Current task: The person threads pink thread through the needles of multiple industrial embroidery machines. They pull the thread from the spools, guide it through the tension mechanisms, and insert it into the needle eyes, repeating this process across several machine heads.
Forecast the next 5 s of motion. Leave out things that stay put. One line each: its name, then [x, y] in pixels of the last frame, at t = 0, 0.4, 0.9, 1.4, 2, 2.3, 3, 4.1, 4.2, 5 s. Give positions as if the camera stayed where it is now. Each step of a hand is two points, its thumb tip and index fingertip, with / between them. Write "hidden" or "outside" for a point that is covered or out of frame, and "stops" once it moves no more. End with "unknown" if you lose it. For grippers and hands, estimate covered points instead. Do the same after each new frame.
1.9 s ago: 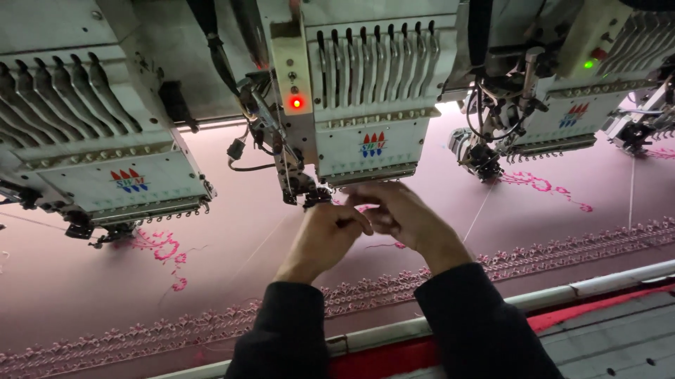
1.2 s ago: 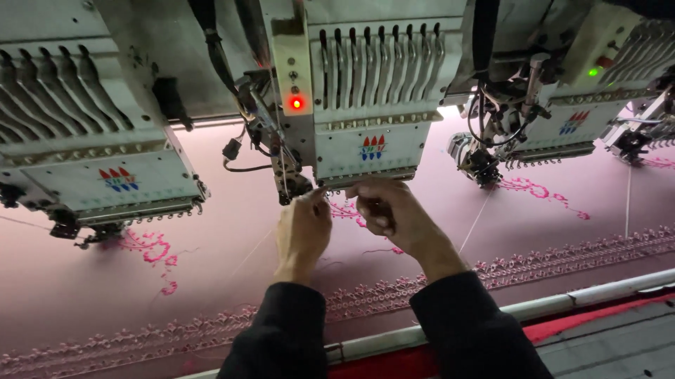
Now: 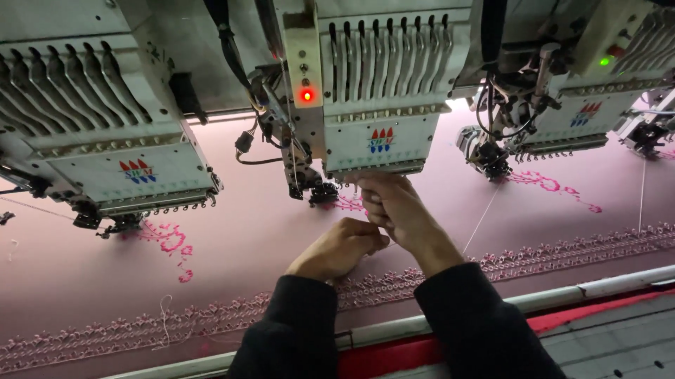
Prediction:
pink needle thread: [358, 196] [358, 189] [356, 192] [357, 201] [344, 188] [342, 187] [332, 197] hidden hidden hidden
left hand: [383, 240]/[379, 254] [357, 210]/[359, 221] [349, 190]/[343, 201] [349, 205]/[351, 208] [361, 220]/[355, 224] [368, 220]/[361, 222] [322, 206]/[318, 220] [277, 267]/[274, 258] [268, 258]/[269, 250] [304, 282]/[295, 288]
right hand: [361, 183]/[346, 179] [365, 179]/[362, 176] [368, 196]/[363, 204] [366, 204]/[360, 208] [357, 178]/[344, 173] [345, 179]/[342, 169] [352, 197]/[325, 212] [310, 286]/[299, 260] [305, 291]/[301, 263] [309, 286]/[306, 279]

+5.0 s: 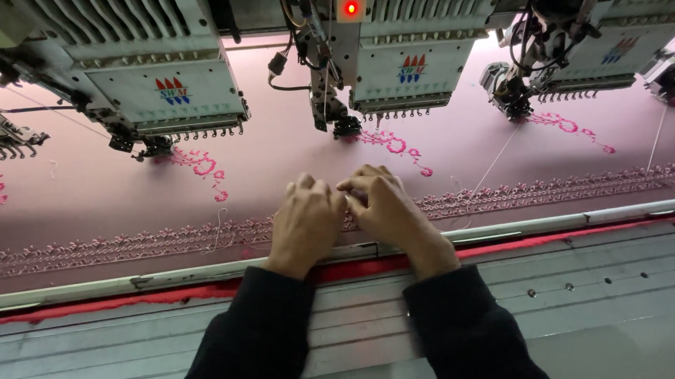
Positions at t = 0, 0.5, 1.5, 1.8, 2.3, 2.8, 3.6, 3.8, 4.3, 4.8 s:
bunch of pale and pink thread scraps: [220, 226] [220, 226] [220, 226] [238, 233] [242, 229] [238, 233] [248, 215] [244, 216] [257, 221] [261, 212]
left hand: [340, 195]/[328, 204] [336, 193]/[325, 213] [206, 244]/[213, 219] [213, 238]/[225, 238] [207, 208]/[214, 206] [195, 205]/[202, 202] [234, 234]/[243, 224] [217, 221]/[228, 211] [196, 223]/[209, 217] [242, 231]/[247, 222]
right hand: [345, 198]/[341, 194] [350, 192]/[344, 196] [239, 242]/[229, 222] [242, 238]/[232, 213] [243, 248]/[241, 234] [229, 258]/[228, 243] [231, 201]/[231, 201] [232, 198]/[230, 197] [255, 208]/[237, 202] [262, 202]/[242, 194]

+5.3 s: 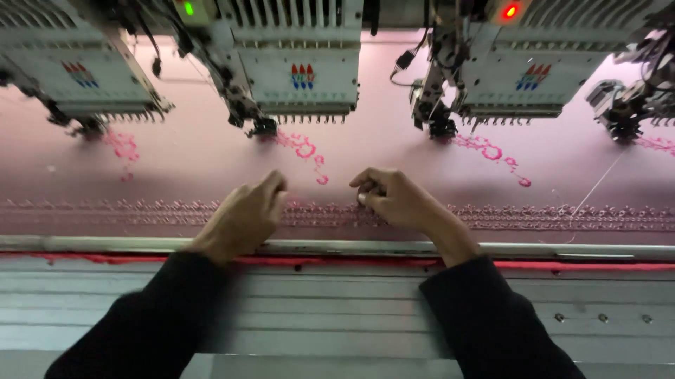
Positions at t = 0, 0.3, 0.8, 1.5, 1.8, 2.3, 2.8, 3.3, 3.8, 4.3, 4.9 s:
bunch of pale and pink thread scraps: [377, 303] outside hidden hidden hidden hidden hidden hidden hidden hidden hidden
left hand: [281, 199]/[281, 200] [266, 221]/[272, 226] unknown
right hand: [363, 196]/[352, 187] [338, 208]/[334, 200] outside unknown

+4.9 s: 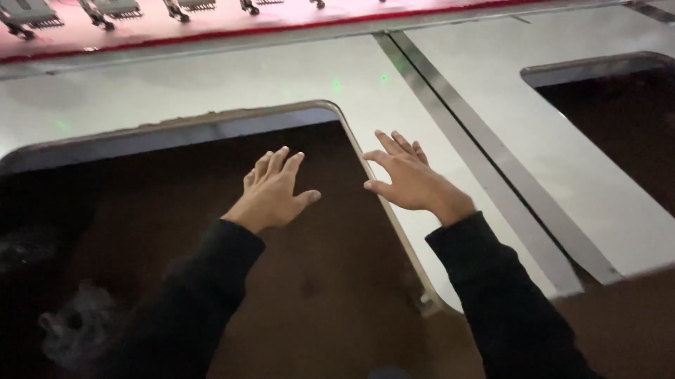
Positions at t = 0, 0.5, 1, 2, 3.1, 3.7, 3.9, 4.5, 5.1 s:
left hand: [317, 196]/[299, 155] [288, 102]/[275, 74] [291, 39]/[283, 20] [292, 38]/[291, 40] [273, 33]/[277, 34] [297, 1]/[299, 6] [299, 3]/[302, 4] [351, 17]/[349, 21] [363, 7]/[363, 12]
right hand: [368, 187]/[365, 161] [326, 98]/[325, 79] [312, 39]/[312, 26] [313, 11]/[314, 6] [308, 14]/[307, 18] outside outside [364, 7]/[364, 11] outside

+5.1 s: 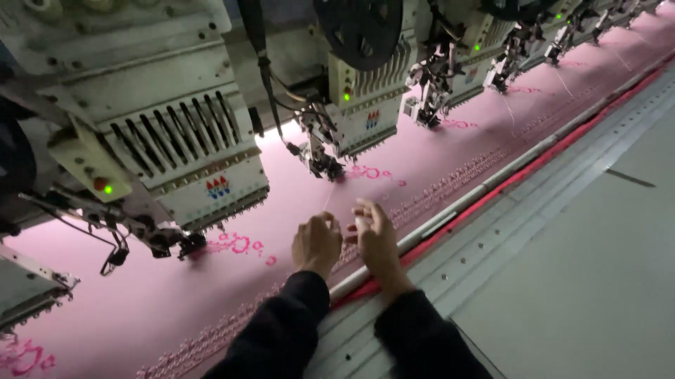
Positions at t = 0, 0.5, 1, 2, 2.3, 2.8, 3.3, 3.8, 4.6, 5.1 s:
long white thread strand: [330, 198] [351, 191] [359, 200] [388, 201] [390, 201] [385, 204] [395, 202] [395, 200] [402, 203] [415, 209]
left hand: [334, 221]/[334, 224] [341, 170]/[347, 175] [343, 166]/[349, 169] [351, 168]/[348, 171] [352, 184]/[350, 185] [336, 183]/[337, 189] [369, 166]/[377, 180] [368, 157]/[365, 166] [356, 255]/[353, 224] [405, 229]/[403, 202]
right hand: [360, 219]/[358, 200] [371, 211]/[373, 198] [372, 214]/[373, 201] [382, 216]/[382, 206] [376, 217]/[376, 208] [374, 218]/[373, 212] [377, 217]/[376, 210] [377, 217]/[376, 209] [383, 222]/[378, 209] [415, 227]/[416, 209]

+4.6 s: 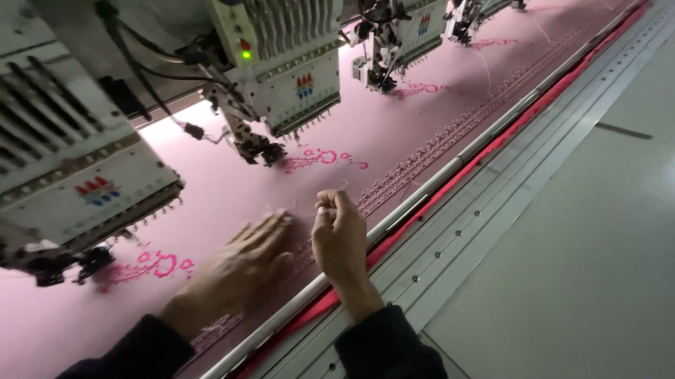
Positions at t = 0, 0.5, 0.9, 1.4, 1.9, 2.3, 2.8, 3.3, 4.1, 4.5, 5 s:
long white thread strand: [337, 184] [352, 190] [257, 246] [188, 307] [156, 340] hidden hidden hidden [183, 355] [173, 351] hidden
left hand: [289, 256]/[289, 216] [353, 215]/[351, 182] [269, 293]/[271, 273] [185, 324]/[190, 311] [139, 361]/[152, 338] [214, 339]/[210, 332] [202, 326]/[205, 319] [157, 332]/[169, 322] [150, 334]/[158, 327] [140, 357]/[157, 334] [63, 377]/[89, 353]
right hand: [323, 210]/[317, 195] [358, 213]/[358, 190] [322, 223]/[314, 221] [220, 340]/[183, 305] [222, 336]/[222, 326] [246, 318]/[253, 314] [231, 313]/[248, 306] [243, 307]/[254, 314] [201, 338]/[198, 343] [204, 344]/[198, 343] outside

